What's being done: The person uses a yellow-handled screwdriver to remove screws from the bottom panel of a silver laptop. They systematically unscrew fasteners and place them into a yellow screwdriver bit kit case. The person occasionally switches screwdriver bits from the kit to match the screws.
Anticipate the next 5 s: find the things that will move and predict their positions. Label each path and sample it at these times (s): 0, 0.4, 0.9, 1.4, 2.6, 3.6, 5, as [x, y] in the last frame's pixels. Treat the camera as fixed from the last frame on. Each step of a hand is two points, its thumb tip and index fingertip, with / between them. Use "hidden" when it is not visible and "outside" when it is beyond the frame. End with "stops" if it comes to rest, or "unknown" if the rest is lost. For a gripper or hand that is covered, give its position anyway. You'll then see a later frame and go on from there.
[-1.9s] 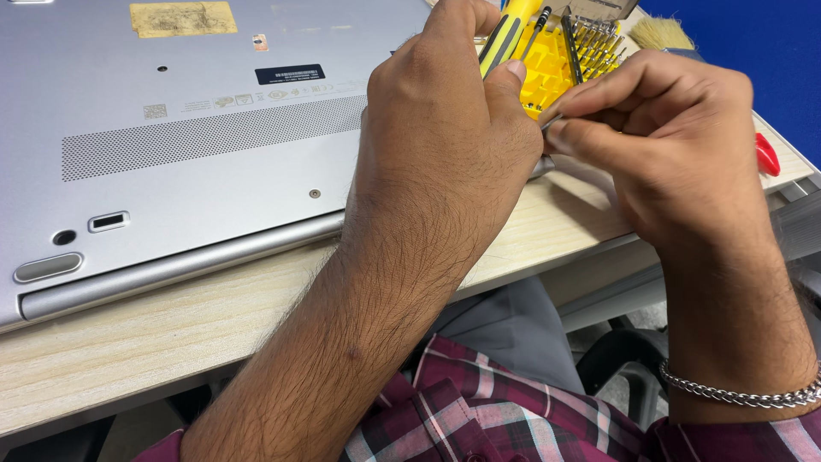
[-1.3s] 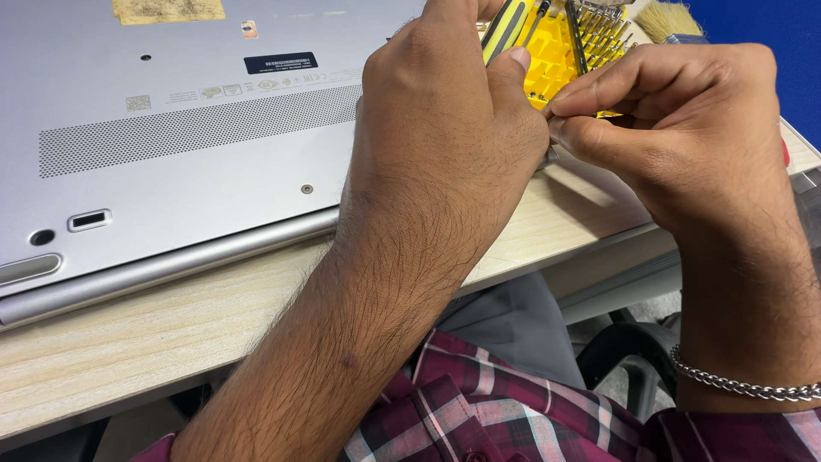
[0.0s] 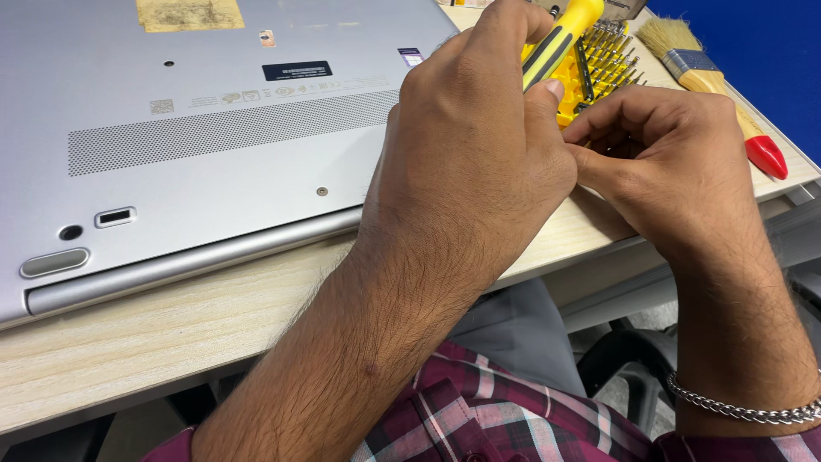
yellow and black screwdriver: [554, 49] [525, 46] [504, 22] [457, 33] [518, 79] [517, 133] outside
small metal screwdriver bit: hidden hidden hidden hidden outside hidden [527, 142]
left hand: [546, 94]/[540, 34] [522, 87]/[516, 31] [488, 54]/[487, 26] [453, 70]/[439, 40] [498, 109]/[519, 60] [523, 107]/[516, 40] [645, 13]/[641, 15]
right hand: [560, 152]/[575, 140] [561, 154]/[570, 138] [594, 35]/[603, 12] [523, 47]/[513, 32] outside [582, 168]/[563, 127] [689, 19]/outside

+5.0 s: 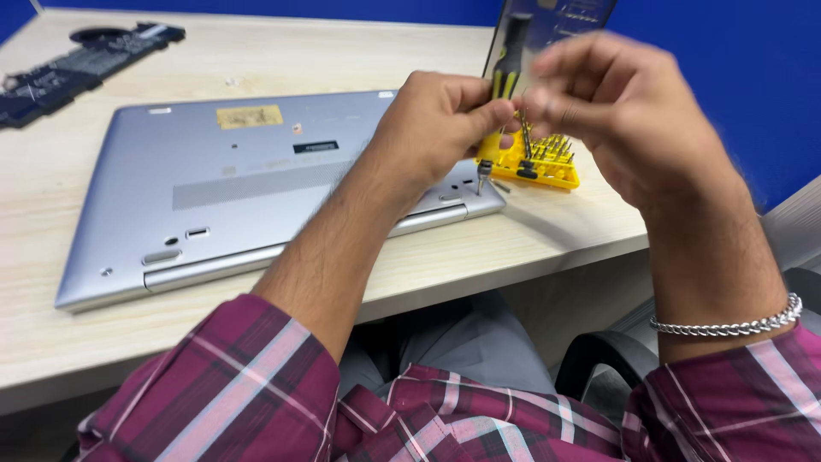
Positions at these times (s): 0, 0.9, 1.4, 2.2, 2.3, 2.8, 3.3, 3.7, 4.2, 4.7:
yellow and black screwdriver: [504, 87] [514, 100] [514, 105] [517, 106] [513, 106] [517, 105] [513, 106] [514, 106] [577, 77] [590, 100]
small metal screwdriver bit: [480, 185] [490, 195] [494, 196] [496, 198] [494, 197] [495, 198] [495, 198] [494, 198] [529, 161] [546, 177]
left hand: [526, 103]/[533, 103] [530, 151]/[489, 124] [536, 155]/[494, 89] [531, 164]/[505, 89] [538, 154]/[506, 68] [546, 156]/[509, 67] [543, 154]/[505, 86] [522, 136]/[500, 60] [494, 166]/[499, 154] [506, 193]/[507, 161]
right hand: [545, 103]/[536, 77] [522, 30]/[538, 23] [518, 34]/[537, 21] [521, 35]/[537, 22] [521, 35]/[539, 21] [522, 37]/[541, 24] [522, 38]/[541, 22] [529, 50]/[542, 18] outside [629, 22]/[651, 8]

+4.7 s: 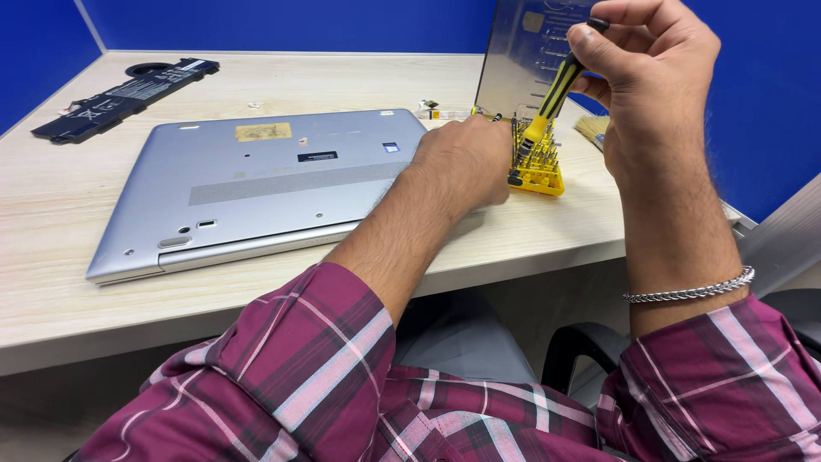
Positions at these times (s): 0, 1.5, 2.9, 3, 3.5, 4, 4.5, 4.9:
yellow and black screwdriver: [554, 98] [311, 171] [229, 174] [230, 175] [235, 181] [295, 179] [408, 135] [473, 134]
small metal screwdriver bit: [516, 167] hidden [341, 198] [342, 198] [341, 203] [349, 158] stops
left hand: [489, 189]/[490, 160] [290, 157]/[327, 170] [237, 120]/[250, 125] [239, 120]/[252, 127] [239, 125]/[252, 129] [309, 118]/[318, 123] [438, 127]/[435, 122] [480, 142]/[492, 121]
right hand: [581, 27]/[599, 14] [336, 94]/[344, 109] [338, 191]/[332, 191] [337, 192]/[331, 192] [326, 198]/[341, 193] [451, 144]/[441, 133] [528, 169]/[535, 158] [572, 153]/[576, 139]

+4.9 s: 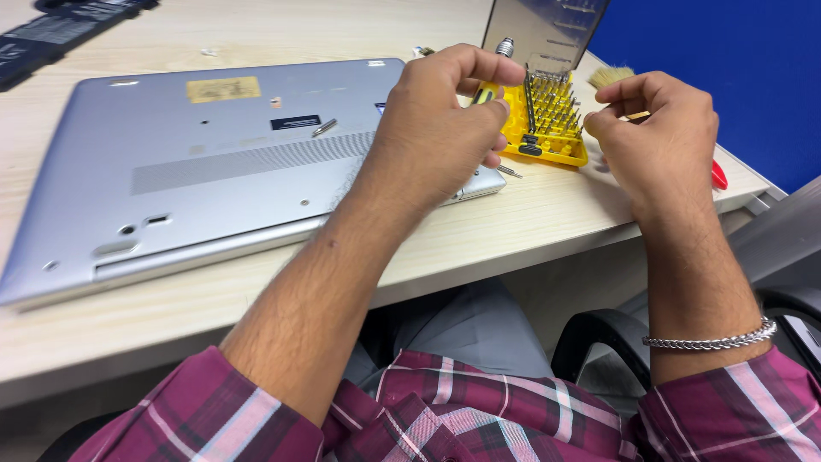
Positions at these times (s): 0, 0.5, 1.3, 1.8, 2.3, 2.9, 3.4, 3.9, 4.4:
yellow and black screwdriver: [485, 96] [507, 107] [504, 109] stops
left hand: [494, 107]/[509, 79] [508, 131]/[518, 101] stops
right hand: [595, 116]/[601, 99] [602, 121]/[598, 105] [588, 116]/[582, 102] [589, 99]/[583, 92] [569, 107]/[570, 95] [585, 104]/[580, 94] [587, 100]/[583, 98] [557, 93]/[562, 91] [557, 111]/[566, 101]

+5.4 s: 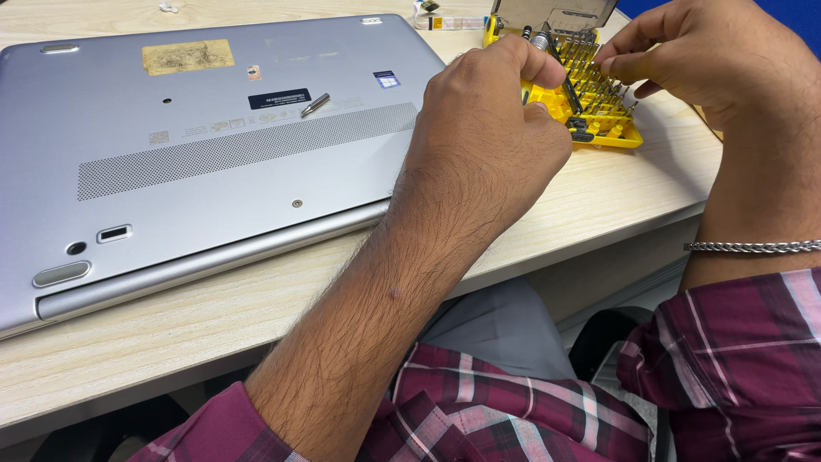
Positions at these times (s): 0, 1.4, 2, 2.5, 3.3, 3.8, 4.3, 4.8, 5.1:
yellow and black screwdriver: [527, 87] [526, 92] [532, 92] [445, 93] [83, 99] outside outside outside outside
small metal screwdriver bit: hidden [572, 15] [577, 17] hidden hidden hidden [279, 236] [271, 244] [271, 237]
left hand: [533, 118]/[543, 85] [533, 117]/[540, 84] [540, 118]/[548, 86] outside/[498, 9] [129, 29]/[176, 49] [87, 96]/[50, 78] [84, 107]/[85, 70] [80, 106]/[84, 65] [79, 102]/[90, 63]
right hand: [609, 66]/[605, 62] [592, 12]/[601, 8] [595, 17]/[599, 9] outside [268, 81]/[258, 85] [233, 116]/[226, 86] [277, 202]/[289, 168] [269, 219]/[275, 193] [279, 214]/[277, 195]

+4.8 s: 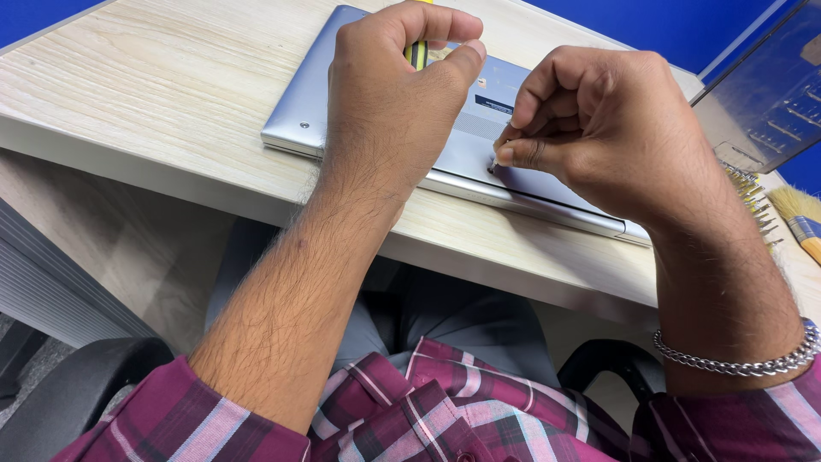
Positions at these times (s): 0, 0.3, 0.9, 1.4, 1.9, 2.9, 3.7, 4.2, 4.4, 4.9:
yellow and black screwdriver: [417, 51] [418, 48] [431, 52] [454, 81] [501, 125] [496, 143] [584, 53] [535, 55] stops
small metal screwdriver bit: [494, 164] [494, 161] [490, 154] [519, 103] [566, 71] [563, 100] [465, 42] [487, 159] [490, 157] [495, 161]
left hand: [475, 52]/[474, 38] [472, 51]/[474, 38] [461, 55]/outside [484, 91]/[468, 40] [535, 128]/[536, 80] [526, 157]/[539, 102] [536, 76]/[521, 65] [507, 113]/[509, 90] [505, 113]/[509, 93] [522, 95]/[534, 89]
right hand: [501, 149]/[519, 132] [505, 150]/[517, 135] [502, 141]/[505, 115] [532, 86]/[517, 84] [576, 82]/[557, 56] [589, 82]/[573, 83] [666, 32]/[653, 63] [545, 1]/outside [541, 4]/outside [553, 10]/outside

